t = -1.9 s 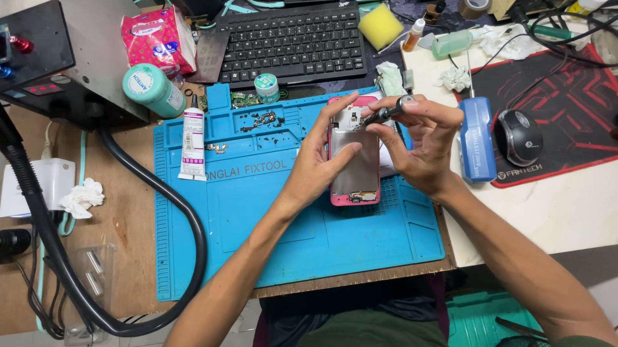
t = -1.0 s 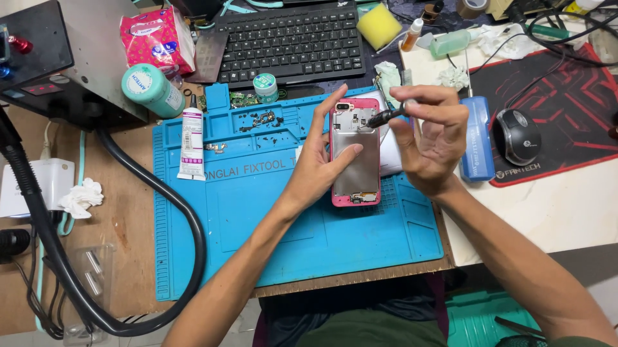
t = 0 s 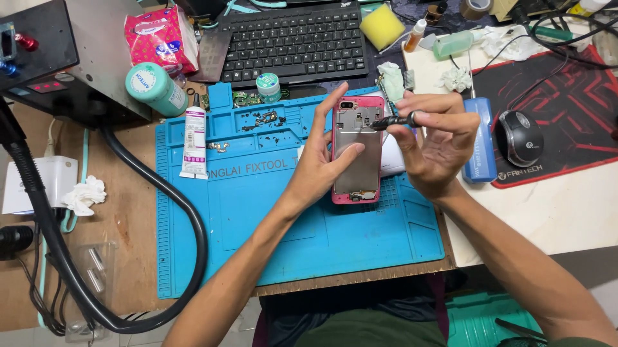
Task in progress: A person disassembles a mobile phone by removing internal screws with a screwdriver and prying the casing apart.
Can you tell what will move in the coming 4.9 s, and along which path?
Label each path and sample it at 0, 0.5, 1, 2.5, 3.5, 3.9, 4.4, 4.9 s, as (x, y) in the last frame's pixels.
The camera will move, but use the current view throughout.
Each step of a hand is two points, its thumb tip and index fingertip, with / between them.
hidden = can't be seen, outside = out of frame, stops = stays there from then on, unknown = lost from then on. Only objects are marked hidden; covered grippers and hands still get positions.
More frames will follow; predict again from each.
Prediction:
pink opened smartphone: (357, 150) (354, 149) (351, 148) (297, 114) (338, 138) (338, 138) (280, 92) (307, 112)
black precision screwdriver: (392, 121) (391, 115) (383, 110) (391, 97) (387, 105) (390, 98) (344, 86) (346, 45)
left hand: (358, 141)/(342, 83) (356, 140)/(339, 83) (353, 139)/(335, 82) (295, 101)/(290, 77) (346, 128)/(348, 129) (352, 128)/(352, 114) (285, 98)/(227, 54) (302, 102)/(252, 63)
right hand: (391, 124)/(422, 114) (388, 118)/(419, 104) (376, 121)/(408, 95) (382, 104)/(386, 84) (380, 115)/(387, 93) (389, 101)/(397, 85) (339, 104)/(378, 60) (343, 63)/(378, 29)

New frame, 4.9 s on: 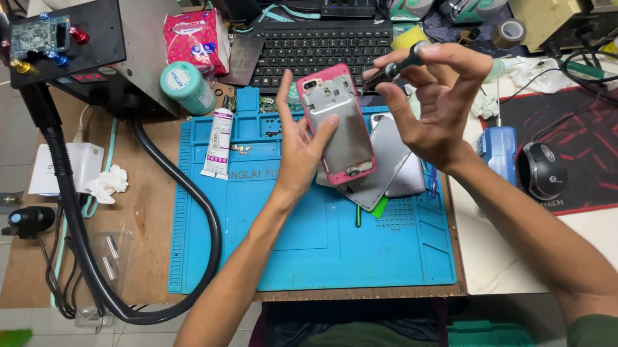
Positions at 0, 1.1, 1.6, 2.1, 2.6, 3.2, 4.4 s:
pink opened smartphone: (337, 125) (365, 153) (369, 156) (367, 155) (336, 132) (327, 125) (317, 128)
black precision screwdriver: (391, 69) (383, 85) (395, 84) (382, 80) (394, 61) (384, 82) (387, 84)
grey phone back cover: (382, 164) (382, 164) (382, 164) (382, 164) (382, 164) (382, 164) (368, 174)
left hand: (334, 116)/(288, 73) (367, 140)/(357, 113) (371, 143)/(362, 116) (369, 142)/(360, 116) (333, 121)/(315, 99) (320, 114)/(301, 89) (319, 107)/(320, 95)
right hand: (384, 84)/(428, 59) (374, 103)/(412, 78) (382, 90)/(420, 76) (384, 75)/(406, 64) (387, 65)/(402, 38) (380, 79)/(387, 71) (367, 176)/(357, 151)

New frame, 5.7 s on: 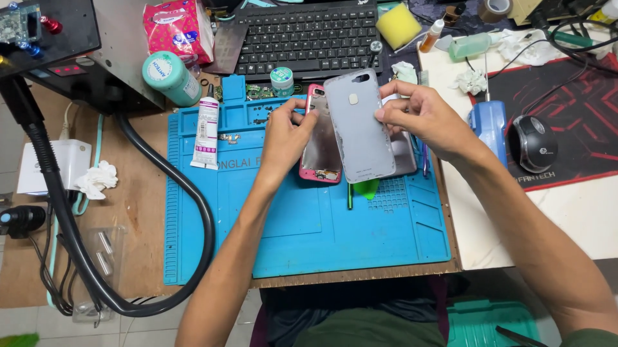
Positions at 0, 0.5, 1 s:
grey phone back cover: (359, 125) (388, 135) (385, 138)
left hand: (315, 115)/(316, 111) (309, 114)/(301, 105) (298, 102)/(292, 119)
right hand: (379, 117)/(370, 100) (396, 107)/(396, 108) (394, 107)/(396, 117)

